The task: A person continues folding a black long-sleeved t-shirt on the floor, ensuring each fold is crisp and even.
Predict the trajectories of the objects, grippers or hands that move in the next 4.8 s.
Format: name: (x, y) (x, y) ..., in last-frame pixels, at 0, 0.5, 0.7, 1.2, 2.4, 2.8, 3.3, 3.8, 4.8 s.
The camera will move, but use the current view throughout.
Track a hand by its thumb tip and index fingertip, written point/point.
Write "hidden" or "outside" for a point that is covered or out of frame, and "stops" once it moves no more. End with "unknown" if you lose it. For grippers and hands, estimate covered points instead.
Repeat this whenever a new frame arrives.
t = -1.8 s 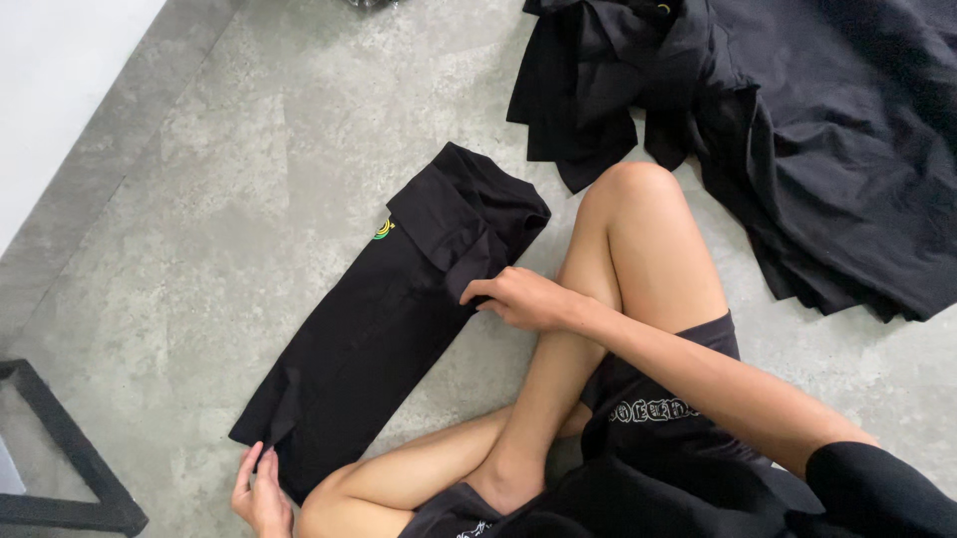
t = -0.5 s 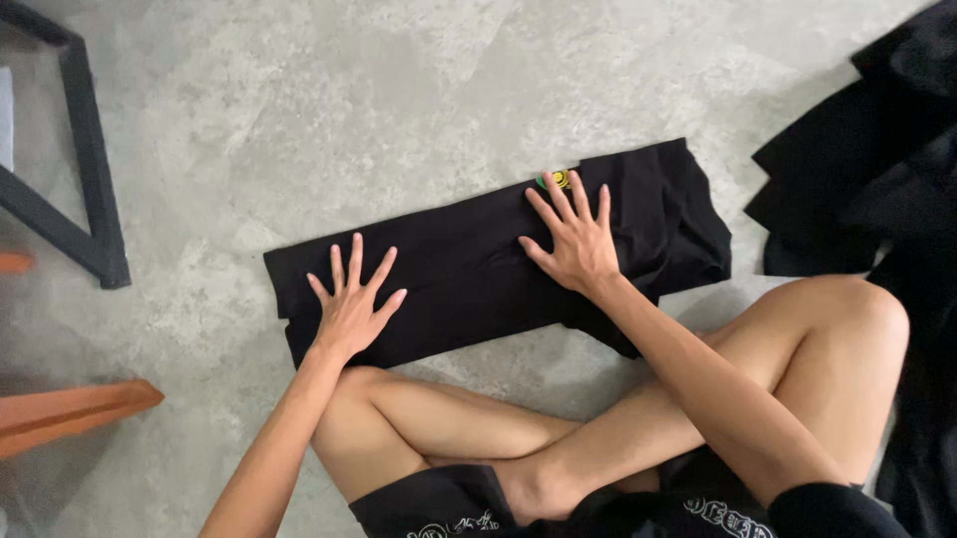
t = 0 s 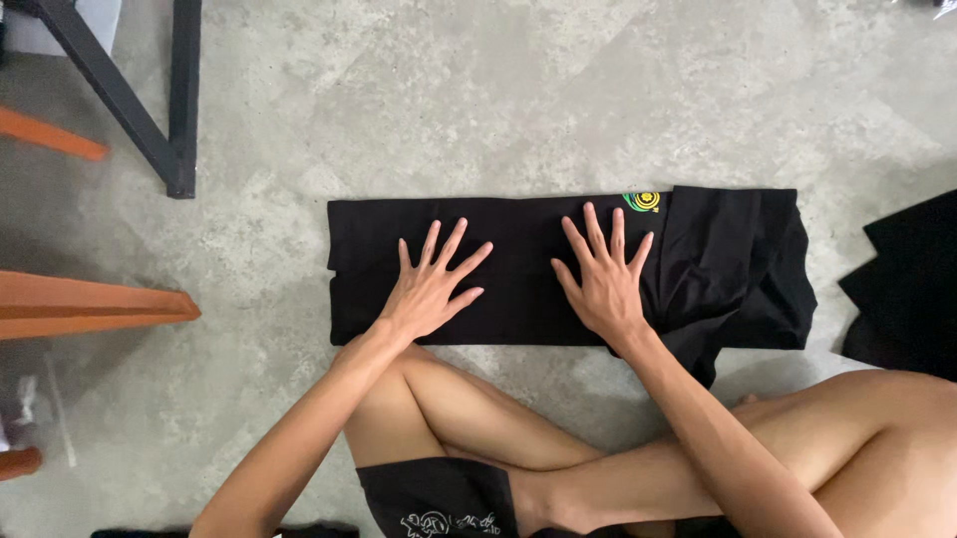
black long-sleeved t-shirt with yellow logo: (565, 272) (570, 265) (577, 264) (576, 265) (636, 279) (644, 284) (624, 287) (591, 272) (560, 263)
left hand: (474, 297)/(488, 253) (356, 280)/(368, 243) (357, 285)/(365, 251) (404, 257)/(398, 214) (730, 318)/(717, 314) (690, 456)/(646, 428) (634, 520)/(629, 462) (617, 411)/(626, 415) (614, 429)/(612, 366)
right hand: (555, 269)/(564, 226) (539, 279)/(532, 262) (545, 277)/(535, 262) (575, 244)/(585, 204) (766, 243)/(765, 186) (734, 258)/(736, 192) (737, 260)/(739, 193) (741, 257)/(736, 194) (626, 330)/(634, 331)

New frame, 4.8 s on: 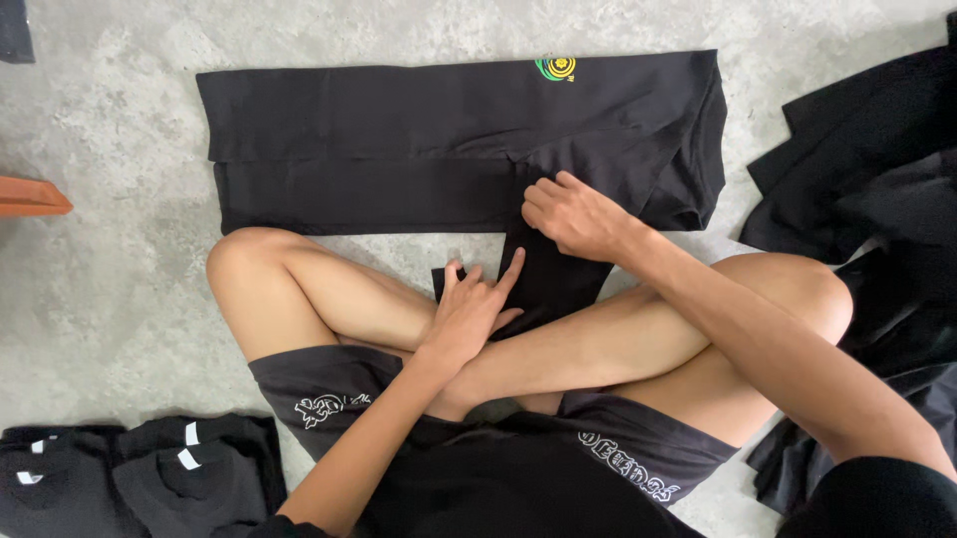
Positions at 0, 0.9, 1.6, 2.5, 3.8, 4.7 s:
left hand: (522, 321)/(523, 260) (517, 270)/(514, 276) (494, 342)/(501, 311) (395, 409)/(392, 357) (259, 120)/(250, 121) (243, 119)/(209, 72)
right hand: (536, 222)/(544, 224) (578, 171)/(579, 150) (657, 110)/(645, 95) (656, 118)/(661, 92) (650, 103)/(647, 94) (537, 127)/(535, 82)

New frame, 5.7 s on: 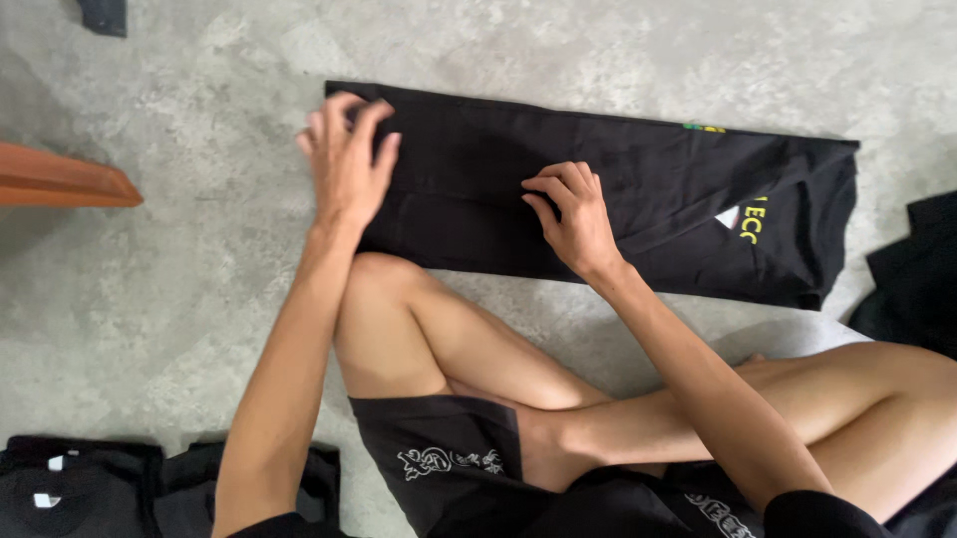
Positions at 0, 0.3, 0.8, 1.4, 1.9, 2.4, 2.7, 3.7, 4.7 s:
black long-sleeved t-shirt with yellow logo: (583, 197) (584, 199) (577, 197) (583, 197) (583, 197) (581, 202) (582, 202) (586, 203) (623, 204)
left hand: (401, 150)/(392, 120) (424, 199)/(422, 183) (423, 195)/(420, 191) (285, 237)/(283, 255) (405, 154)/(400, 124) (541, 183)/(543, 117) (542, 181)/(540, 115) (433, 195)/(415, 121) (420, 130)/(400, 130)
right hand: (526, 206)/(526, 196) (506, 206)/(511, 203) (544, 284)/(551, 279) (554, 187)/(556, 193) (601, 275)/(611, 244) (555, 201)/(585, 139) (695, 190)/(732, 141) (754, 178)/(830, 145) (680, 215)/(682, 194)

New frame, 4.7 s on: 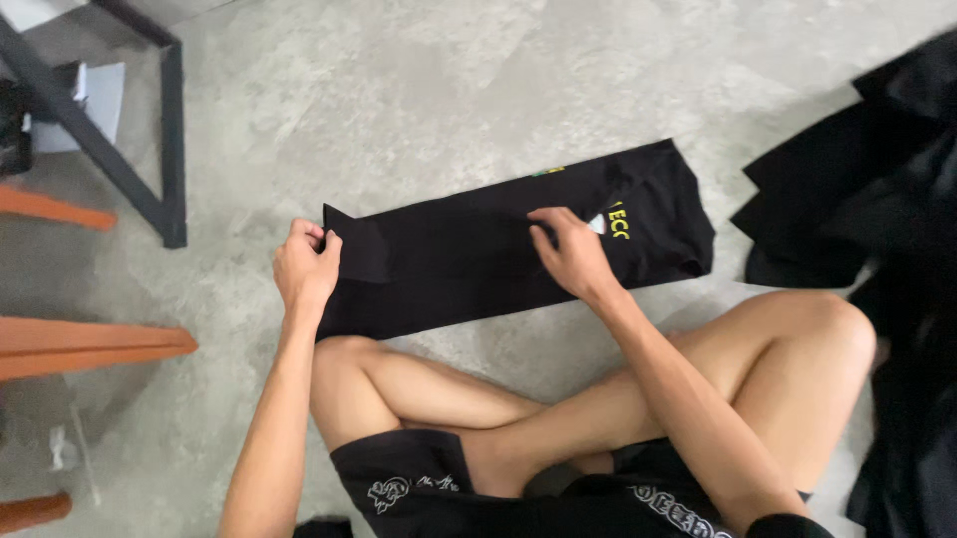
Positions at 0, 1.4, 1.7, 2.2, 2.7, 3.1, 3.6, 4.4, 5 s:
black long-sleeved t-shirt with yellow logo: (511, 245) (514, 244) (517, 248) (511, 247) (514, 249) (511, 251) (508, 252) (497, 253) (490, 260)
left hand: (337, 239)/(327, 243) (428, 209)/(427, 177) (405, 230)/(405, 197) (512, 107)/(514, 121) (497, 195)/(485, 188) (508, 206)/(490, 194) (514, 209)/(498, 189) (534, 222)/(535, 186) (440, 292)/(413, 246)
right hand: (535, 238)/(530, 223) (561, 248)/(555, 219) (508, 286)/(519, 243) (546, 252)/(545, 240) (559, 226)/(563, 214) (572, 224)/(572, 216) (573, 224)/(576, 207) (538, 238)/(543, 198) (602, 179)/(635, 136)

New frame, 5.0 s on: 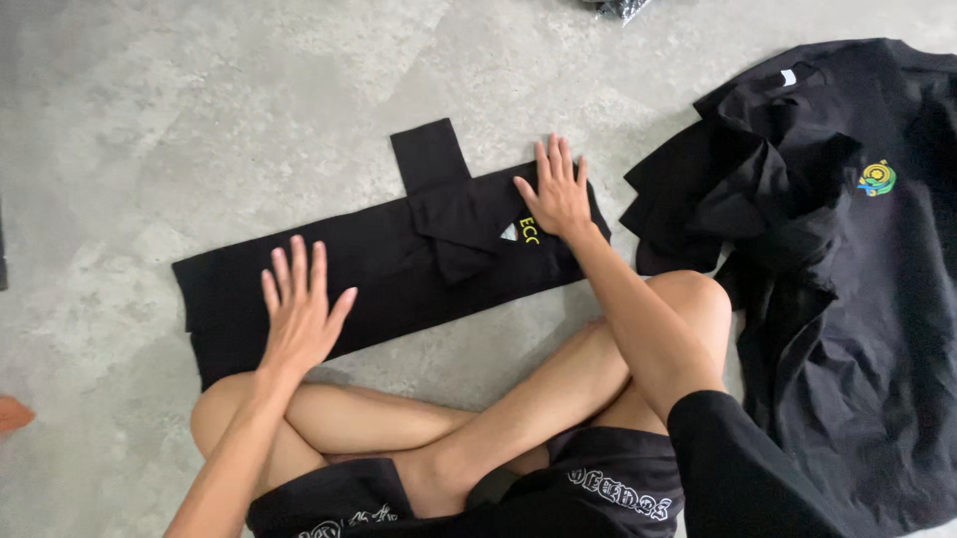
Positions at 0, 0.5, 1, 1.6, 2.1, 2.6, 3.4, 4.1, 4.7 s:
black long-sleeved t-shirt with yellow logo: (404, 266) (415, 258) (415, 258) (410, 262) (398, 261) (393, 262) (400, 262) (463, 246) (484, 243)
left hand: (354, 302)/(320, 255) (252, 351)/(222, 298) (218, 344)/(184, 313) (231, 325)/(208, 317) (229, 323)/(208, 311) (222, 323)/(211, 305) (230, 312)/(215, 329) (358, 269)/(347, 253) (362, 292)/(354, 259)
right hand: (508, 180)/(534, 141) (540, 248)/(576, 201) (524, 268)/(571, 222) (272, 285)/(274, 282) (260, 231)/(231, 194) (241, 290)/(243, 285) (219, 312)/(207, 278) (407, 236)/(388, 236) (412, 264)/(425, 222)

